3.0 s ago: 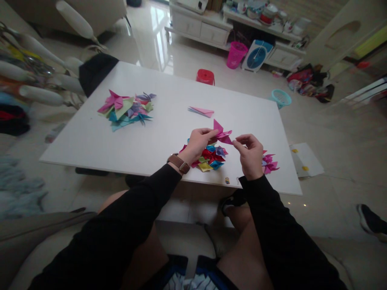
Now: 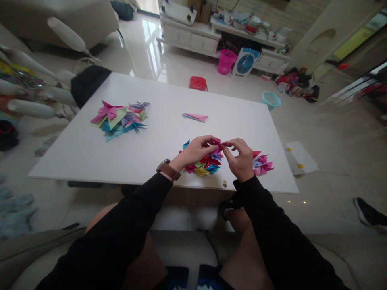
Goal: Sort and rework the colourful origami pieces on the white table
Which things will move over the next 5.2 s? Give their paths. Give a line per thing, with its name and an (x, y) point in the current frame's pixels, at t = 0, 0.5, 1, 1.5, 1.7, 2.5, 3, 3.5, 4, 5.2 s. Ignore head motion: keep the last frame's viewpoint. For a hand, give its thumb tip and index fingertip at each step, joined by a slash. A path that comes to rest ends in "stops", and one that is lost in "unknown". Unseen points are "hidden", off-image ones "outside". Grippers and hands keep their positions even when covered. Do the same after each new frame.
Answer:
magenta origami crane: (218, 147) (218, 150) (280, 151) (272, 179) (266, 175) stops
blue origami crane: (137, 126) (137, 126) (137, 126) (137, 126) (137, 126) (137, 126) (137, 126) (137, 126) (138, 127) (212, 156)
left hand: (219, 148)/(220, 145) (217, 143)/(216, 136) (209, 144)/(209, 137) (210, 147)/(210, 140) (209, 147)/(210, 140) (208, 149)/(210, 142) (198, 146)/(200, 143) (150, 139)/(145, 133) (148, 132)/(143, 128) (203, 160)/(208, 162)
right hand: (223, 146)/(222, 147) (225, 145)/(224, 147) (283, 152)/(284, 152) (274, 181)/(276, 179) (270, 180)/(272, 177) (264, 177)/(267, 176) (245, 159)/(246, 160) (221, 161)/(222, 162) (222, 161)/(223, 163) (221, 155)/(220, 159)

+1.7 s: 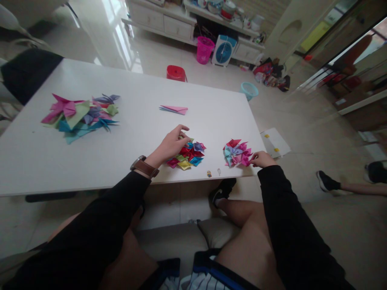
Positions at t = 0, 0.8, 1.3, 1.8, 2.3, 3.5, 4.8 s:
blue origami crane: (106, 123) (106, 123) (106, 123) (106, 123) (107, 123) (191, 148) (192, 144)
left hand: (189, 140)/(189, 132) (188, 142)/(189, 134) (178, 140)/(179, 136) (124, 137)/(118, 130) (120, 128)/(114, 125) (183, 153)/(188, 154) (196, 153)/(194, 142)
right hand: (250, 165)/(251, 163) (245, 163)/(247, 162) (226, 148)/(227, 149) (203, 153)/(204, 153) (204, 152)/(205, 154) (201, 146)/(201, 150) (197, 144)/(196, 147)

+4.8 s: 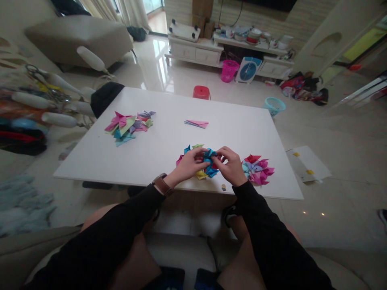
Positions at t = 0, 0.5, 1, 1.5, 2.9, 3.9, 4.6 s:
blue origami crane: (209, 156) (208, 155) (209, 156) (209, 156) (211, 157) (281, 175) (274, 181)
left hand: (211, 164)/(211, 155) (211, 165)/(211, 153) (204, 161)/(204, 153) (206, 159)/(206, 158) (205, 161)/(205, 156) (201, 161)/(204, 156) (201, 160)/(204, 156)
right hand: (213, 157)/(212, 159) (213, 157)/(212, 160) (214, 156)/(213, 158) (212, 157)/(213, 157) (217, 155)/(215, 157) (287, 175)/(288, 175) (281, 182)/(278, 180)

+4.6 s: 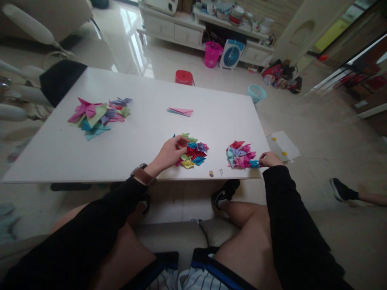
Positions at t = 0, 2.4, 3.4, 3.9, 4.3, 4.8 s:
small shiny blue origami piece: (86, 126) hidden (183, 140) (181, 144) stops
light blue folded paper triangle: (95, 134) (95, 134) (95, 134) (95, 134) (95, 134) (106, 138)
right hand: (261, 164)/(258, 162) (210, 144)/(212, 146) (205, 147)/(207, 150) (206, 149)/(208, 150) (206, 151)/(207, 153) (204, 152)/(206, 154)

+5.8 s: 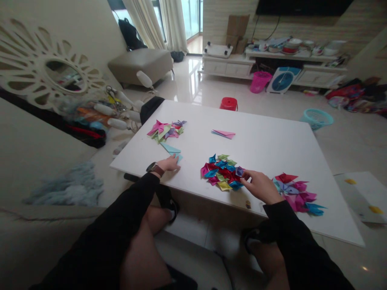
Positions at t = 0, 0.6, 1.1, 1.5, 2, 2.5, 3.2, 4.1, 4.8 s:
light blue folded paper triangle: (178, 158) (171, 156) (170, 155) (169, 153) (168, 153) (168, 152) hidden (216, 154) (217, 153)
right hand: (241, 178)/(242, 181) (241, 179)/(242, 181) (241, 179)/(242, 180) (241, 180)/(242, 182) (241, 180)/(241, 182) (241, 180)/(242, 182) (241, 180)/(241, 182) (236, 163)/(237, 158) (233, 161)/(235, 162)

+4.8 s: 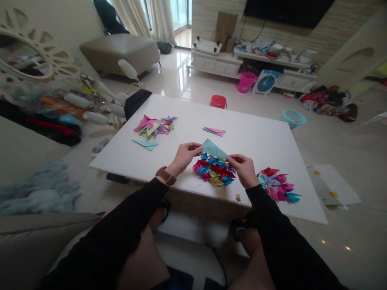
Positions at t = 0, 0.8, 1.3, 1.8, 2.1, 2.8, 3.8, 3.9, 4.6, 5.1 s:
light blue folded paper triangle: (213, 150) (209, 144) (223, 157) (223, 151) (222, 128) (209, 129) (218, 132) stops
light blue folded paper triangle: (146, 145) (146, 145) (146, 145) (146, 145) (146, 145) (146, 145) (176, 147) (180, 147) (229, 156) (231, 161)
left hand: (206, 147)/(203, 148) (219, 155)/(217, 157) (218, 167)/(217, 167) (201, 154)/(204, 154) (201, 151)/(204, 147) (200, 145)/(204, 142) (196, 139)/(200, 136) (197, 140)/(200, 137) (228, 151)/(228, 152) (233, 156)/(233, 156)
right hand: (226, 157)/(226, 159) (218, 161)/(220, 163) (229, 156)/(231, 156) (228, 153)/(234, 153) (223, 130)/(229, 131) (210, 131)/(209, 129) unknown

